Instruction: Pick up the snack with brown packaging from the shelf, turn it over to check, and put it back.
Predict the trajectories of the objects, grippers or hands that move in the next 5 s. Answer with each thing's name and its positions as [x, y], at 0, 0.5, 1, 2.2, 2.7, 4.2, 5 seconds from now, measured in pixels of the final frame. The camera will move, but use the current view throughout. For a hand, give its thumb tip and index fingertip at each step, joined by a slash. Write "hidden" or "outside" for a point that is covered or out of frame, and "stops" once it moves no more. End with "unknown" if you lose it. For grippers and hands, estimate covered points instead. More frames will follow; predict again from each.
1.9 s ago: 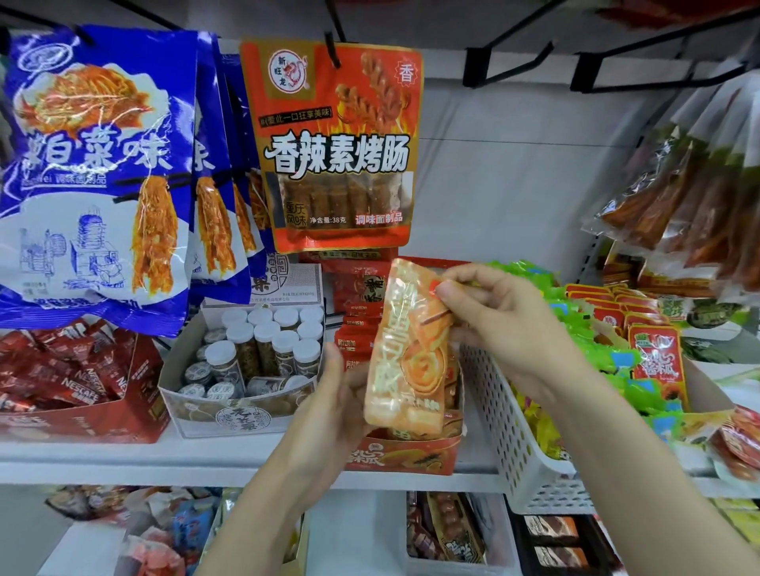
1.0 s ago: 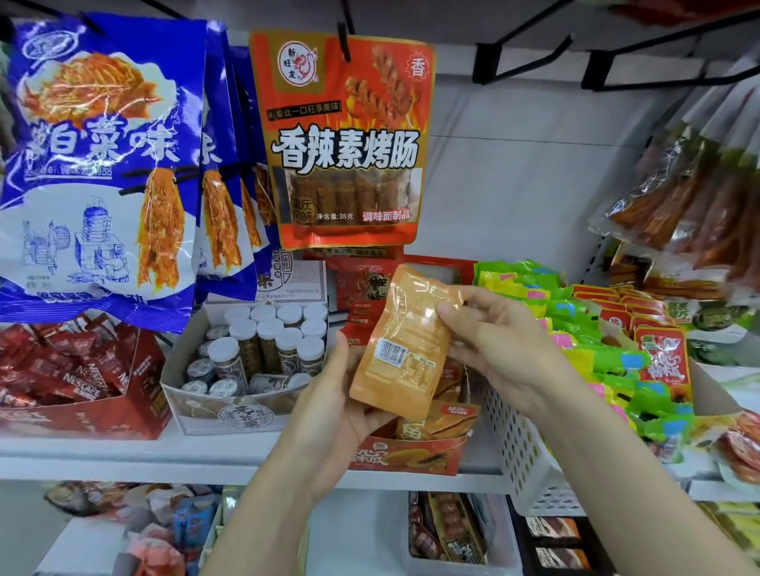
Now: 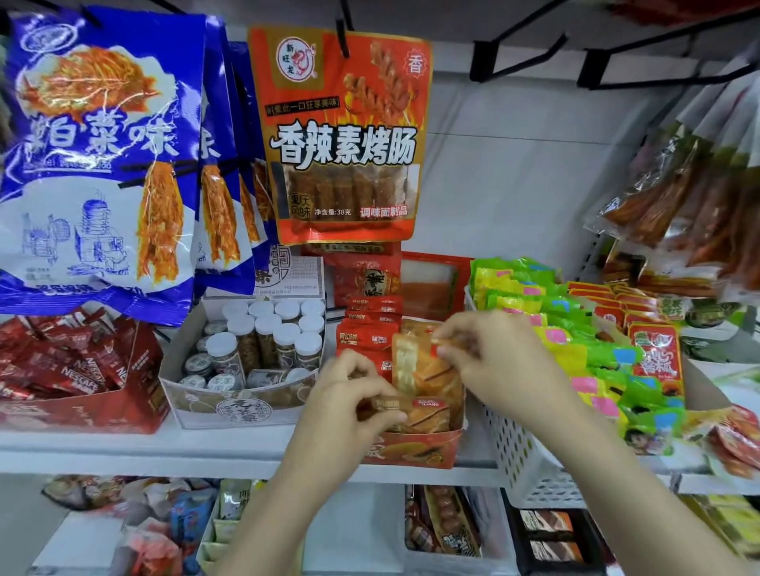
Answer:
brown snack packet: hidden hidden [421, 357] [459, 342] [426, 339] [473, 286] [424, 390]
left hand: [409, 416]/[401, 404] [397, 403]/[389, 377] [411, 425]/[406, 404] [421, 358]/[422, 339] [434, 356]/[460, 348] [447, 377]/[438, 343] [401, 424]/[405, 415]
right hand: [438, 342]/[428, 335] [443, 355]/[435, 351] [429, 372]/[432, 361] [464, 277]/[474, 281] [452, 276]/[435, 274] [493, 260]/[488, 255] [442, 368]/[427, 363]

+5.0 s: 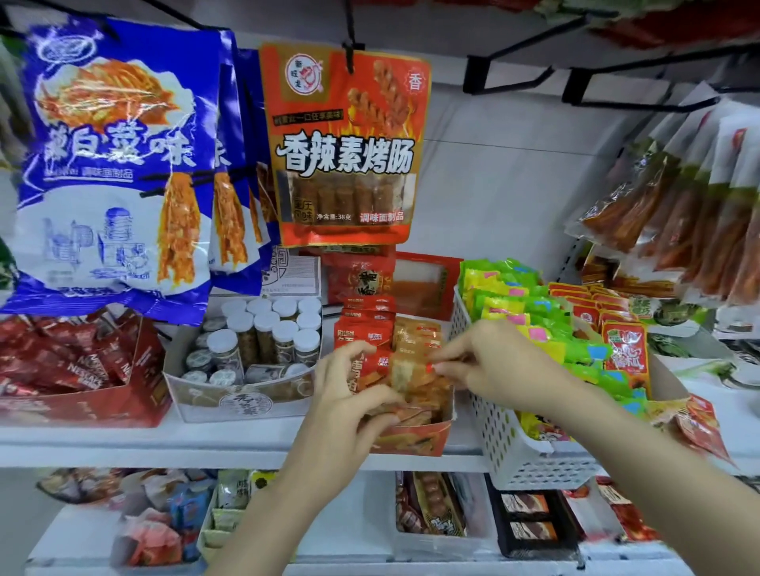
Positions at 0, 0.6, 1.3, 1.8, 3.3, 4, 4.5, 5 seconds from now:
brown snack packet: hidden [414, 341] [435, 337] [440, 333] [414, 347] [401, 317] [433, 299] [417, 350]
left hand: [397, 415]/[400, 407] [401, 407]/[399, 374] [379, 397]/[386, 387] [371, 400]/[377, 385] [389, 350]/[394, 357] [382, 339]/[398, 336] [433, 408]/[422, 365] [401, 408]/[415, 383]
right hand: [434, 363]/[421, 359] [446, 355]/[434, 348] [454, 304]/[455, 300] [466, 299]/[464, 297] [436, 271]/[411, 288] [419, 276]/[413, 267] [458, 272]/[447, 260] [433, 320]/[420, 319]

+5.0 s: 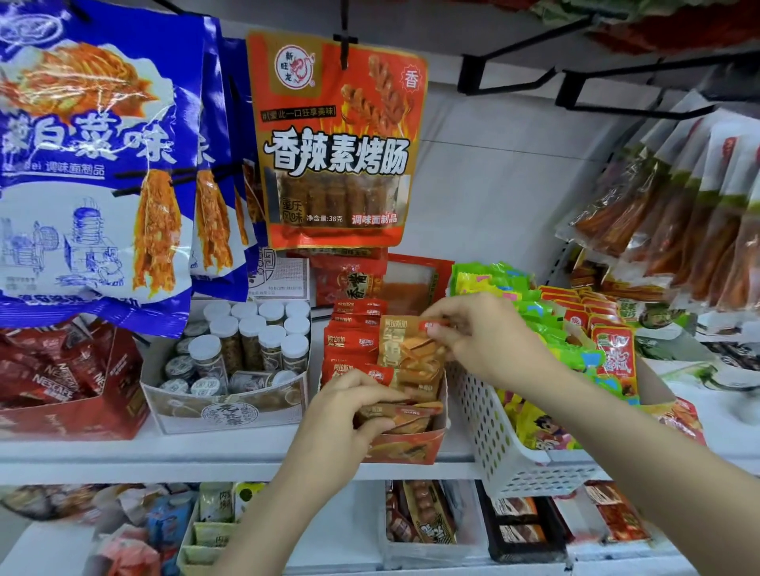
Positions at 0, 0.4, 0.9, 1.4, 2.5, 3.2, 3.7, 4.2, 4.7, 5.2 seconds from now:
brown snack packet: [411, 357] [413, 378] [414, 378] hidden hidden hidden hidden hidden hidden hidden
brown snack packet: hidden hidden hidden hidden hidden hidden [408, 357] [407, 360] [412, 365] [434, 350]
left hand: [393, 418]/[408, 392] [383, 417]/[388, 395] [403, 424]/[405, 362] [409, 417]/[397, 345] [360, 397]/[381, 352] [408, 447]/[417, 399] [391, 417]/[404, 405] [383, 378]/[402, 400] [373, 382]/[383, 377] [368, 382]/[380, 376]
right hand: [427, 326]/[414, 325] [426, 375]/[418, 388] [434, 378]/[417, 375] [407, 402]/[409, 382] [383, 437]/[389, 386] [457, 434]/[400, 405] [426, 368]/[423, 350] [415, 377]/[418, 354] [432, 345]/[417, 342] [459, 308]/[447, 305]

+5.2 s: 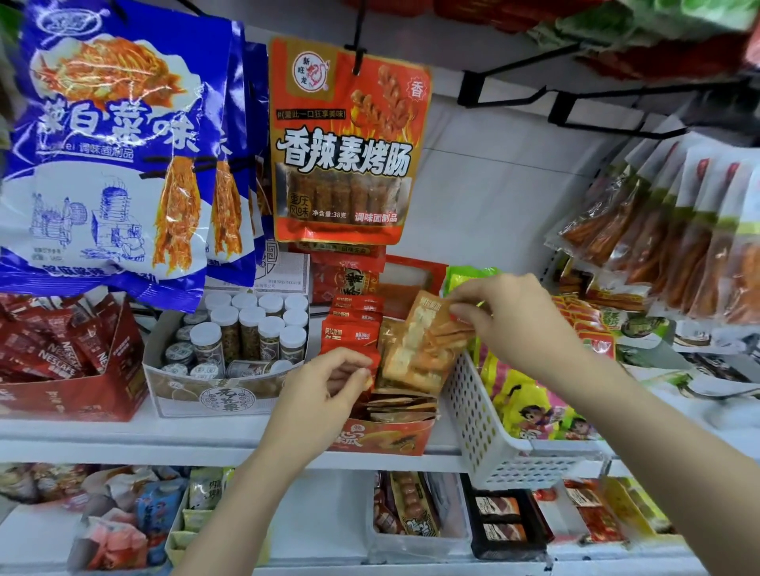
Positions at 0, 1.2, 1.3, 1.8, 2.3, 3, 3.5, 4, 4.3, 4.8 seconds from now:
brown snack packet: [427, 342] [431, 336] [424, 337] [429, 312] [419, 322] [409, 347] [405, 371] hidden hidden hidden
brown snack packet: hidden hidden hidden hidden hidden hidden hidden [400, 340] [400, 353] [441, 329]
left hand: [364, 371]/[375, 365] [413, 346]/[426, 345] [413, 340]/[412, 337] [371, 303]/[427, 324] [402, 328]/[393, 321] [394, 386]/[391, 408] [386, 365]/[396, 363] [396, 391]/[399, 408] [394, 389]/[400, 404] [387, 352]/[404, 369]
right hand: [453, 304]/[441, 301] [462, 259]/[436, 262] [475, 255]/[444, 272] [462, 278]/[451, 271] [445, 280]/[433, 285] [429, 331]/[420, 323] [419, 380]/[409, 393] [425, 352]/[418, 340] [421, 351]/[413, 344] [458, 281]/[460, 279]

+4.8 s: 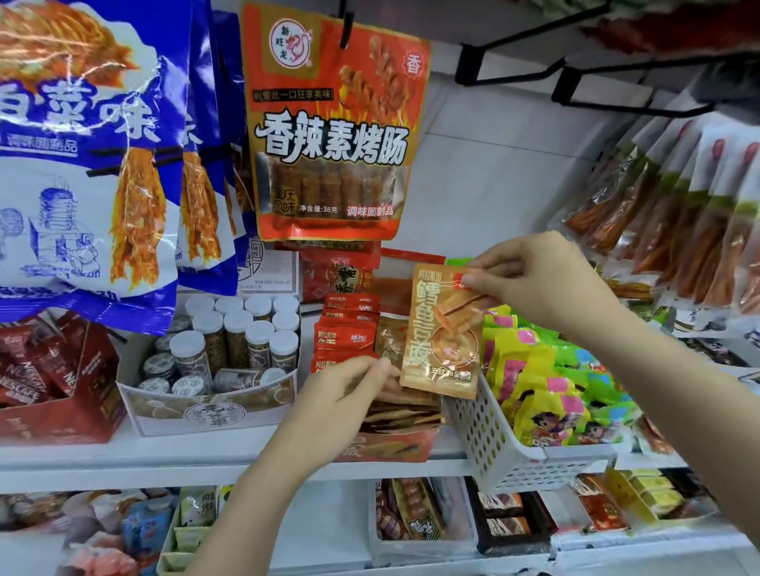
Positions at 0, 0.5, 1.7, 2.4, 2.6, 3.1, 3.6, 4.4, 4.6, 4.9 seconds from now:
brown snack packet: [445, 331] [428, 330] [409, 339] [419, 342] [405, 339] [417, 344] [402, 369] hidden hidden hidden
brown snack packet: hidden hidden hidden hidden hidden hidden hidden [396, 344] [397, 346] [420, 323]
left hand: [388, 359]/[406, 376] [392, 372]/[398, 359] [392, 347]/[390, 346] [395, 346]/[395, 329] [391, 343]/[379, 333] [420, 391]/[411, 391] [387, 383]/[382, 384] [397, 395]/[410, 395] stops
right hand: [462, 279]/[464, 277] [458, 272]/[452, 273] [444, 294]/[435, 288] [462, 262]/[430, 262] [444, 299]/[431, 291] [443, 320]/[438, 312] [417, 379]/[399, 378] [425, 346]/[413, 330] [405, 365]/[407, 351] [440, 291]/[432, 282]

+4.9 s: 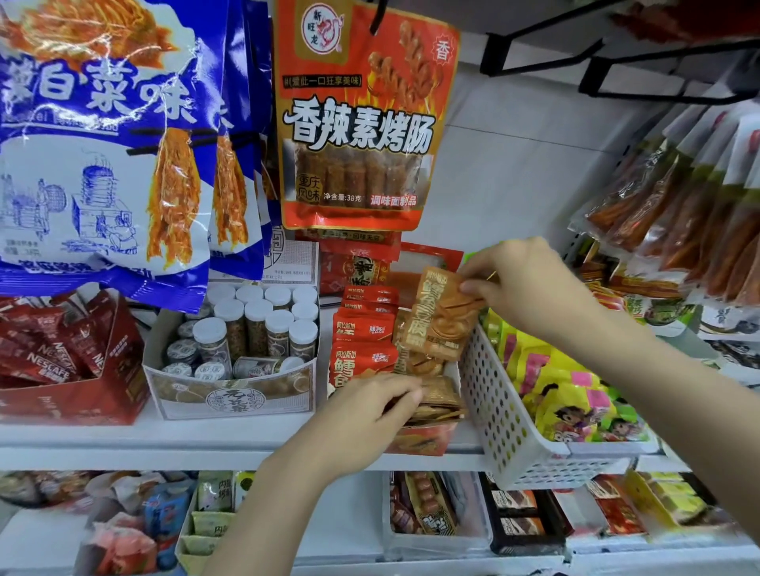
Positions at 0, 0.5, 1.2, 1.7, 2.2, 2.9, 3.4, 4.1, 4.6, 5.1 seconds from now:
brown snack packet: [441, 315] [446, 313] [412, 307] [430, 328] [427, 311] [428, 326] [433, 342] [437, 366] hidden hidden
brown snack packet: hidden hidden hidden hidden hidden hidden hidden [420, 333] [412, 336] [463, 313]
left hand: [420, 389]/[431, 390] [403, 336]/[398, 331] [404, 324]/[443, 325] [417, 330]/[410, 330] [356, 289]/[427, 306] [408, 331]/[398, 322] [428, 381]/[429, 383] [431, 380]/[435, 369] [423, 385]/[435, 379] [416, 363]/[421, 373]
right hand: [462, 283]/[454, 274] [479, 269]/[477, 262] [476, 266]/[453, 262] [463, 296]/[459, 288] [476, 285]/[454, 274] [470, 303]/[467, 284] [456, 322]/[452, 313] [455, 349]/[426, 361] [431, 343]/[426, 331] [470, 265]/[481, 263]

